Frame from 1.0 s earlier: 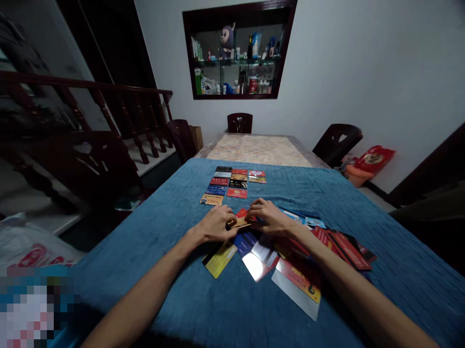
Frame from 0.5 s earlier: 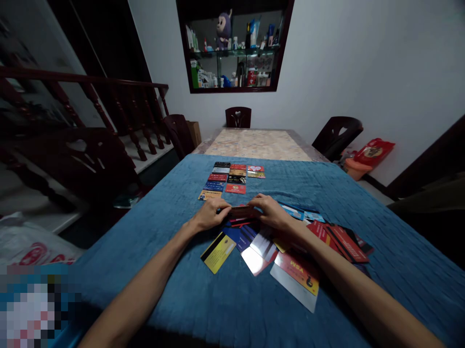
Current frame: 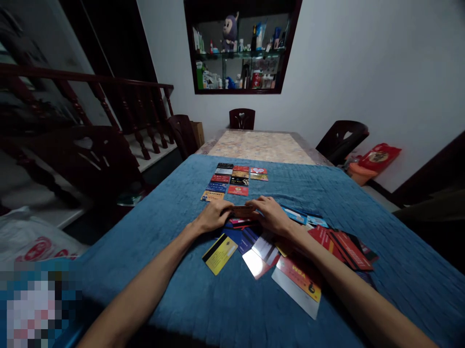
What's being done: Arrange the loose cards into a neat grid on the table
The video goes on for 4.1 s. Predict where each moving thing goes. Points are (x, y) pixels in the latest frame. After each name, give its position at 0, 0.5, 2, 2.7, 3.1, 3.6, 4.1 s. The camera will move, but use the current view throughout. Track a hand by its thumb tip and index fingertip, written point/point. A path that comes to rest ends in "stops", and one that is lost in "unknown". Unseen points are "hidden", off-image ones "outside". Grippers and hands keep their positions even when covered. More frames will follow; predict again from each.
gold card with dark lettering: (241, 211) (239, 207) (233, 202) (215, 194) (210, 195) stops
left hand: (229, 211)/(235, 210) (225, 207)/(233, 205) (220, 206)/(226, 194) (205, 196)/(212, 184) (202, 199)/(207, 188) (202, 201)/(208, 196) (204, 200)/(209, 198)
right hand: (252, 213)/(244, 206) (250, 212)/(244, 199) (244, 207)/(240, 196) (226, 198)/(224, 189) (219, 201)/(219, 193) (219, 202)/(220, 200) (219, 202)/(220, 200)

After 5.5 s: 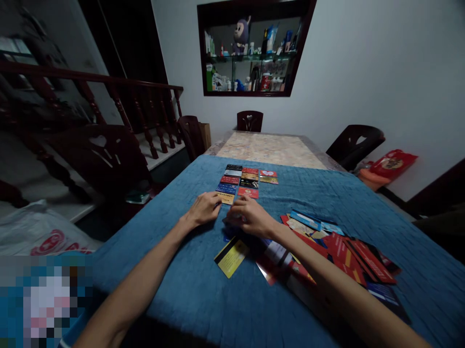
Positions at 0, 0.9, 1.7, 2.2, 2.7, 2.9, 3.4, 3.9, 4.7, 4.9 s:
yellow card with black stripe: (231, 256) (232, 252) (236, 243) (237, 235) (236, 230) (237, 229) (238, 225) (236, 225) (238, 217) (240, 218)
left hand: (220, 205)/(222, 208) (234, 240)/(230, 235) (233, 251)/(228, 243) (228, 240)/(230, 241) (224, 230)/(229, 235) (224, 228)/(229, 234) (229, 231)/(231, 233) (234, 224)/(235, 229) (231, 216)/(230, 219) (233, 218)/(231, 220)
right hand: (232, 221)/(225, 220) (243, 253)/(236, 241) (242, 251)/(239, 240) (245, 236)/(239, 236) (250, 233)/(240, 225) (250, 232)/(240, 224) (250, 222)/(246, 222) (246, 224)/(241, 220) (251, 221)/(247, 221) (253, 219)/(249, 219)

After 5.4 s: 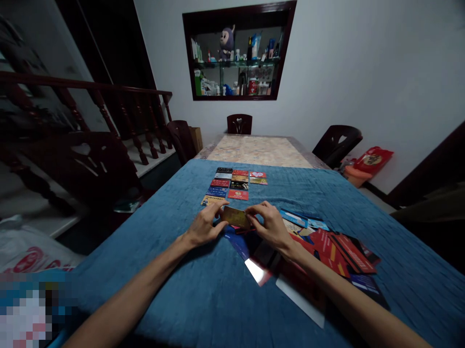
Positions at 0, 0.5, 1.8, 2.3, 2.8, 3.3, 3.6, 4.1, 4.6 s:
yellow card with black stripe: (235, 217) (241, 219) (256, 196) (260, 187) stops
left hand: (225, 222)/(229, 204) (228, 225)/(235, 209) (247, 203)/(252, 194) (252, 191)/(253, 189) (252, 190)/(253, 189) (253, 189)/(254, 191) (253, 189)/(253, 192) (253, 189)/(255, 189) (249, 203)/(252, 202)
right hand: (249, 216)/(243, 216) (251, 215)/(245, 216) (264, 206)/(261, 195) (265, 193)/(265, 188) (264, 192)/(265, 189) (264, 192)/(264, 189) (265, 193)/(264, 188) (266, 193)/(263, 187) (262, 207)/(257, 201)

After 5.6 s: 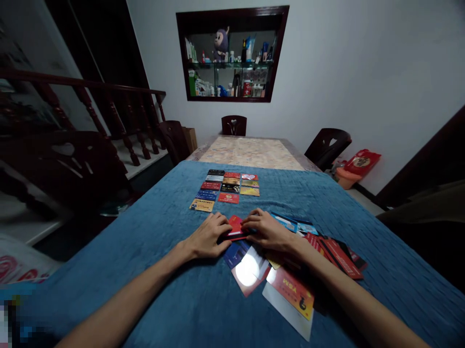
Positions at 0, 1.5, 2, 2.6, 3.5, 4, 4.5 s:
red card with gold print: (235, 224) (235, 225) (234, 225) (236, 224) (244, 218) (254, 201) (256, 194)
left hand: (230, 242)/(233, 235) (221, 226)/(235, 219) (221, 224)/(234, 218) (224, 224)/(233, 215) (230, 225)/(236, 208) (239, 206)/(244, 200) (243, 199)/(245, 196)
right hand: (246, 239)/(240, 233) (245, 226)/(239, 218) (244, 231)/(238, 216) (246, 226)/(240, 216) (252, 225)/(246, 212) (259, 210)/(255, 197) (259, 202)/(257, 197)

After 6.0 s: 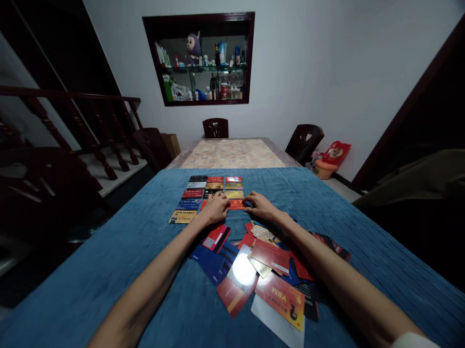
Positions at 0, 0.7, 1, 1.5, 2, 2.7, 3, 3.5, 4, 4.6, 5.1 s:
light blue card: hidden hidden (263, 219) (269, 225) (267, 226) (267, 221) (268, 221) (270, 215) (277, 216) (277, 216) (272, 213)
left hand: (228, 208)/(229, 209) (234, 208)/(235, 209) (250, 218)/(253, 216) (261, 230)/(266, 230) (260, 231)/(263, 230) (261, 224)/(263, 226) (255, 220)/(258, 228) (253, 217)/(262, 220) (267, 218)/(272, 220) (270, 219)/(276, 223) (265, 214)/(271, 215)
right hand: (243, 209)/(241, 204) (260, 208)/(258, 206) (267, 213)/(264, 210) (270, 222)/(267, 219) (269, 233)/(268, 226) (275, 228)/(271, 226) (278, 224)/(273, 224) (283, 221)/(275, 219) (289, 216)/(277, 212) (285, 220)/(276, 213) (283, 220)/(279, 212)

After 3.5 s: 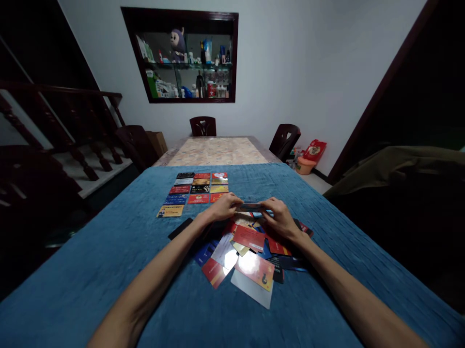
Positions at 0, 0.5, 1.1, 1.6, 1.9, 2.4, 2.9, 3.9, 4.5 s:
light blue card: (251, 206) (256, 206) (256, 205) (252, 203) (252, 204) (253, 204) (257, 209) (248, 183) (238, 175)
left hand: (235, 207)/(243, 210) (247, 208)/(251, 209) (250, 209)/(255, 211) (245, 204)/(251, 204) (244, 203)/(249, 204) (242, 206)/(248, 190) (247, 212)/(252, 202) (242, 189)/(244, 182) (234, 179)/(235, 176)
right hand: (261, 210)/(255, 208) (264, 204)/(255, 202) (261, 208)/(254, 202) (260, 209)/(257, 202) (262, 208)/(258, 204) (263, 205)/(259, 203) (265, 204)/(260, 205) (255, 189)/(251, 180) (245, 178)/(242, 176)

